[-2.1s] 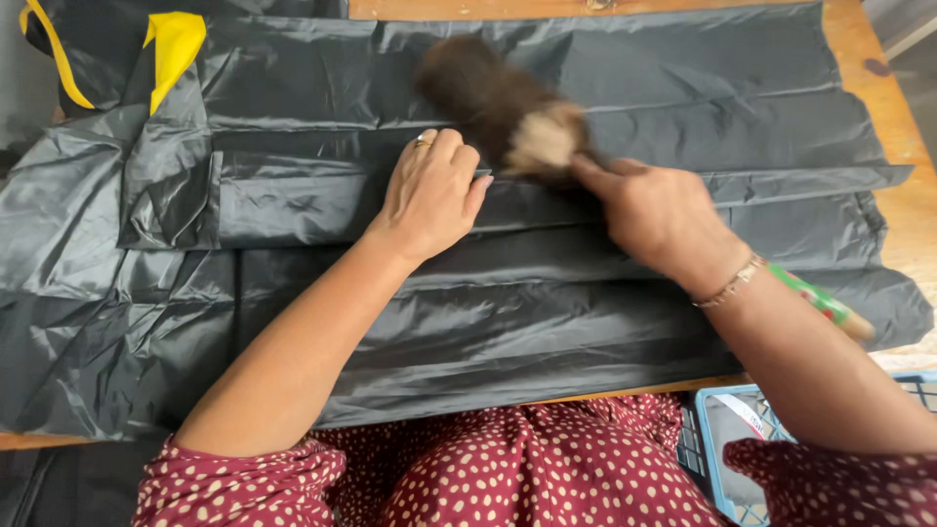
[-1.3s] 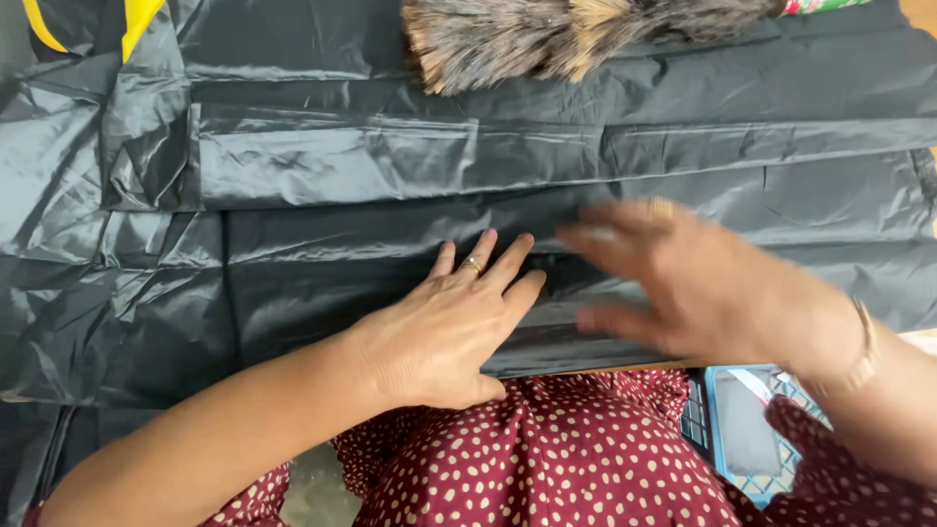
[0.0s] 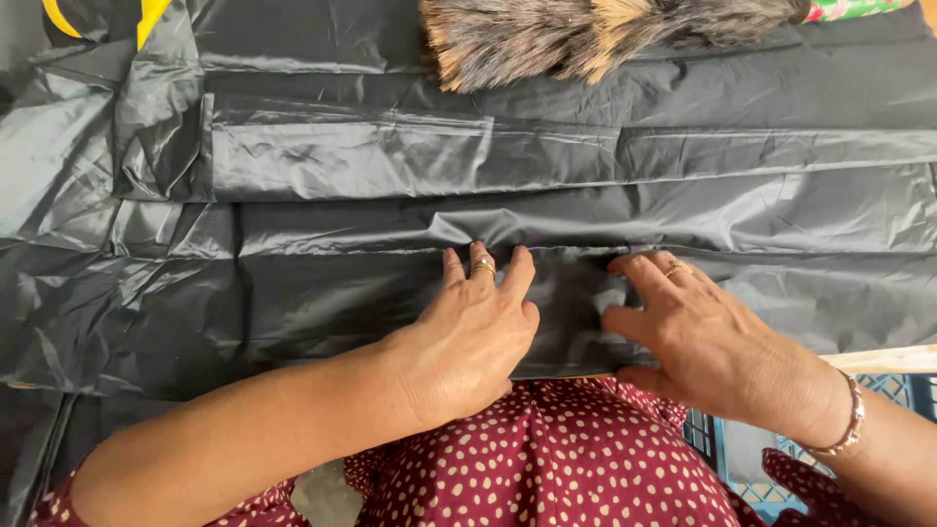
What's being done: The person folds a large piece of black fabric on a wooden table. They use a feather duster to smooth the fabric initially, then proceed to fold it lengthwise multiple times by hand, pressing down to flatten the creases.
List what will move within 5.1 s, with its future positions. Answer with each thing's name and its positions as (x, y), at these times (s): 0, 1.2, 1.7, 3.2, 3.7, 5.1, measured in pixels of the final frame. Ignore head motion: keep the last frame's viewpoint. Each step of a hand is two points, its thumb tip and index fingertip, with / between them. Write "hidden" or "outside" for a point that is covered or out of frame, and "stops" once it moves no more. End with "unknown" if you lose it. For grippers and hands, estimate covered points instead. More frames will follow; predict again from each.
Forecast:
black fabric with yellow collar: (468, 198) (456, 134) (467, 124) (463, 142) (457, 170) (443, 145)
feather duster with green handle: (659, 23) (659, 23) (659, 23) (659, 23) (657, 81) (752, 119)
left hand: (505, 384)/(510, 316) (473, 125)/(453, 121) (481, 123)/(446, 128) (459, 147)/(450, 126) (468, 180)/(451, 152) (442, 144)/(426, 141)
right hand: (623, 375)/(618, 330) (620, 119)/(665, 144) (689, 133)/(731, 130) (703, 158)/(740, 112) (680, 118)/(675, 84) (755, 178)/(735, 127)

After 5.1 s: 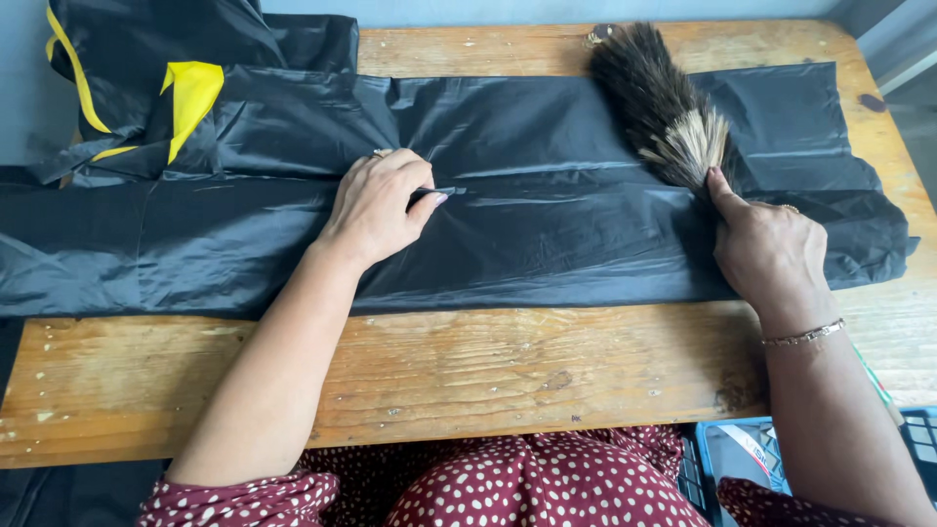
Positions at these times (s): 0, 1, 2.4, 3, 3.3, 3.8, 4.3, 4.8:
black fabric with yellow collar: (439, 198) (438, 214) (443, 258) (458, 257) (457, 252) (466, 264) (474, 270) (498, 280)
feather duster with green handle: (717, 183) (736, 172) (695, 201) (768, 175) (666, 203) (776, 175) (684, 198) (672, 85)
left hand: (438, 196)/(424, 195) (447, 220)/(447, 195) (444, 255)/(441, 235) (449, 257)/(444, 226) (449, 255)/(439, 229) (470, 259)/(458, 236) (473, 263)/(463, 241) (489, 276)/(486, 253)
right hand: (730, 225)/(709, 176) (732, 193)/(731, 156) (717, 235)/(688, 176) (780, 205)/(751, 175) (684, 231)/(652, 192) (775, 199)/(771, 164) (721, 229)/(678, 185) (683, 92)/(668, 80)

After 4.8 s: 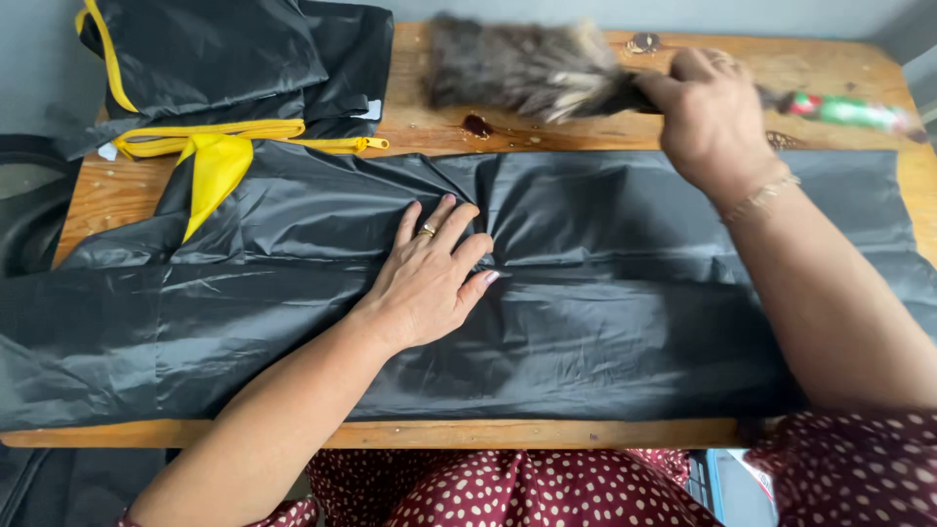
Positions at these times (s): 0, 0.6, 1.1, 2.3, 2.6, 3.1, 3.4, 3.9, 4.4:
black fabric with yellow collar: (498, 278) (497, 275) (496, 262) (484, 238) (491, 245) (503, 244) (492, 249) (505, 241) (495, 244)
feather duster with green handle: (651, 91) (527, 115) stops
left hand: (489, 275)/(485, 253) (501, 270)/(462, 256) (440, 275)/(419, 276) (549, 317)/(562, 257) (549, 324)/(552, 259) (546, 327)/(555, 260) (548, 325)/(548, 261) (555, 325)/(556, 259) (550, 325)/(548, 257)
right hand: (663, 98)/(648, 88) (580, 150)/(583, 91) (566, 286)/(585, 258) (510, 367)/(520, 260) (619, 304)/(628, 230) (538, 375)/(546, 286) (688, 282)/(695, 227) (631, 326)/(632, 263) (591, 342)/(605, 263)

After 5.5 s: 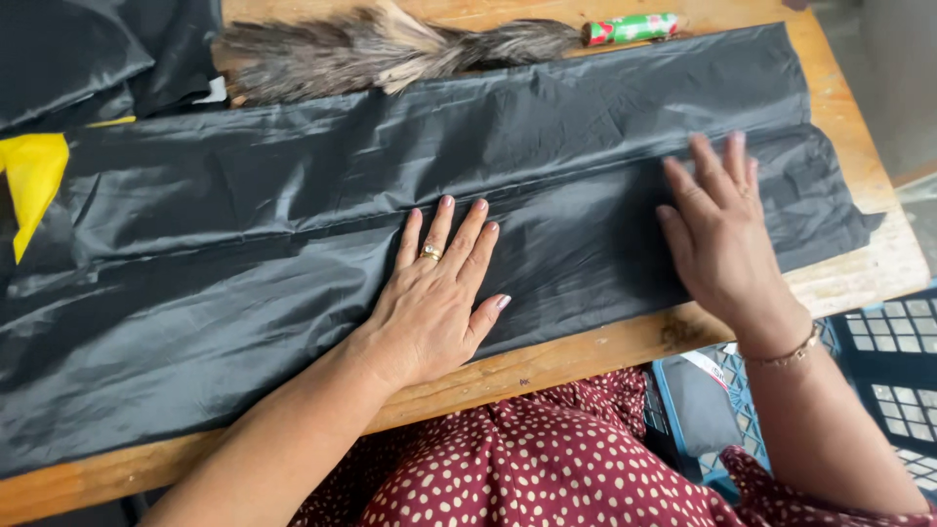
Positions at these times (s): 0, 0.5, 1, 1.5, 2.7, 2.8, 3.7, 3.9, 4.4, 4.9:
black fabric with yellow collar: (425, 217) (429, 216) (434, 212) (429, 219) (432, 213) (422, 223) (418, 226) (407, 230) (418, 212) (440, 223)
left hand: (505, 299)/(493, 225) (507, 305)/(517, 239) (517, 314)/(509, 233) (516, 306)/(503, 229) (517, 309)/(514, 229) (500, 295)/(478, 215) (437, 337)/(433, 254) (345, 295)/(342, 226) (378, 272)/(361, 222) (371, 260)/(352, 248)
right hand: (666, 211)/(665, 166) (729, 158)/(736, 150) (596, 213)/(620, 141) (689, 181)/(705, 122) (518, 331)/(510, 248) (569, 275)/(565, 205) (473, 351)/(458, 259) (477, 358)/(458, 257) (459, 346)/(452, 249) (499, 235)/(505, 214)

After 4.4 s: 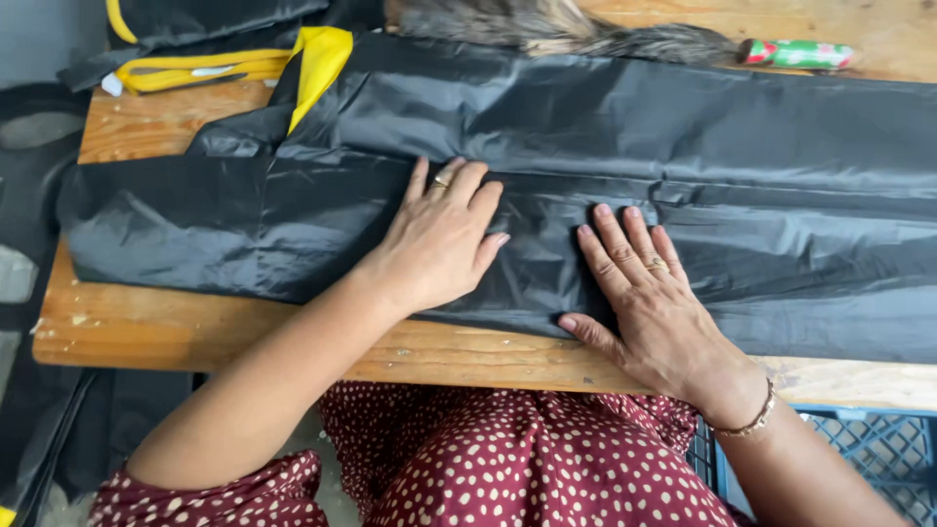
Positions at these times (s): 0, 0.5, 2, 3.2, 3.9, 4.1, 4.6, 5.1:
black fabric with yellow collar: (556, 190) (567, 206) (577, 194) (576, 198) (582, 206) (582, 208) (578, 206) (594, 197)
left hand: (501, 239)/(496, 190) (498, 226)/(481, 212) (611, 260)/(581, 216) (594, 300)/(606, 220) (589, 304)/(604, 227) (586, 301)/(600, 225) (588, 299)/(601, 224) (592, 294)/(606, 218)
right hand: (567, 323)/(581, 231) (617, 230)/(626, 212) (625, 217)/(642, 215) (703, 277)/(727, 199) (705, 287)/(735, 216) (664, 297)/(726, 214) (727, 281)/(752, 219) (590, 345)/(610, 252)

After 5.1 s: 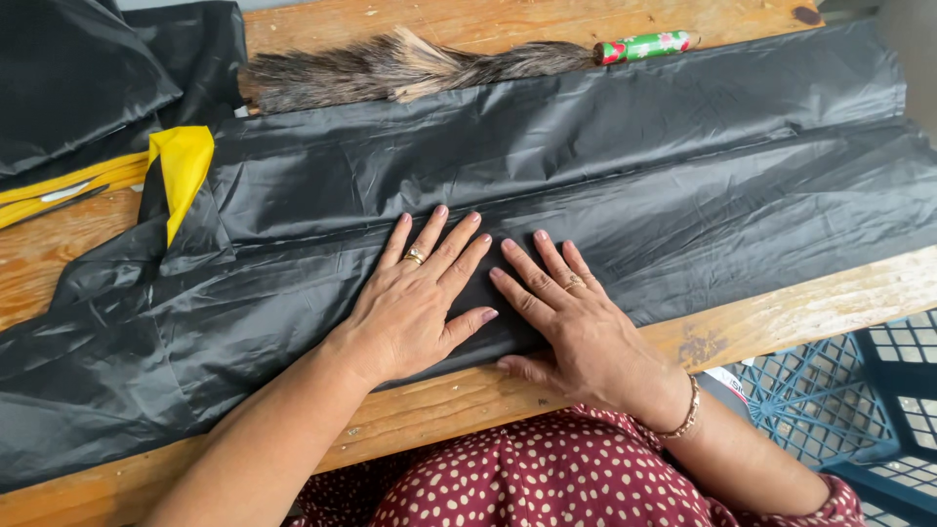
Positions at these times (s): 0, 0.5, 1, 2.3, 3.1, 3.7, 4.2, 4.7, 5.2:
black fabric with yellow collar: (468, 220) (464, 219) (465, 219) (479, 240) (481, 246) (480, 242) (477, 245) (479, 242) (475, 249)
left hand: (492, 314)/(488, 236) (478, 295)/(488, 238) (472, 293)/(484, 237) (479, 247)/(507, 233) (484, 261)/(515, 234) (482, 262)/(514, 239) (484, 264)/(509, 238) (479, 257)/(515, 236) (500, 287)/(514, 240)
right hand: (499, 365)/(494, 271) (514, 352)/(490, 325) (513, 345)/(487, 325) (595, 285)/(587, 214) (639, 216)/(639, 152) (522, 327)/(516, 239) (636, 225)/(670, 151) (646, 238)/(656, 172) (525, 359)/(505, 282)

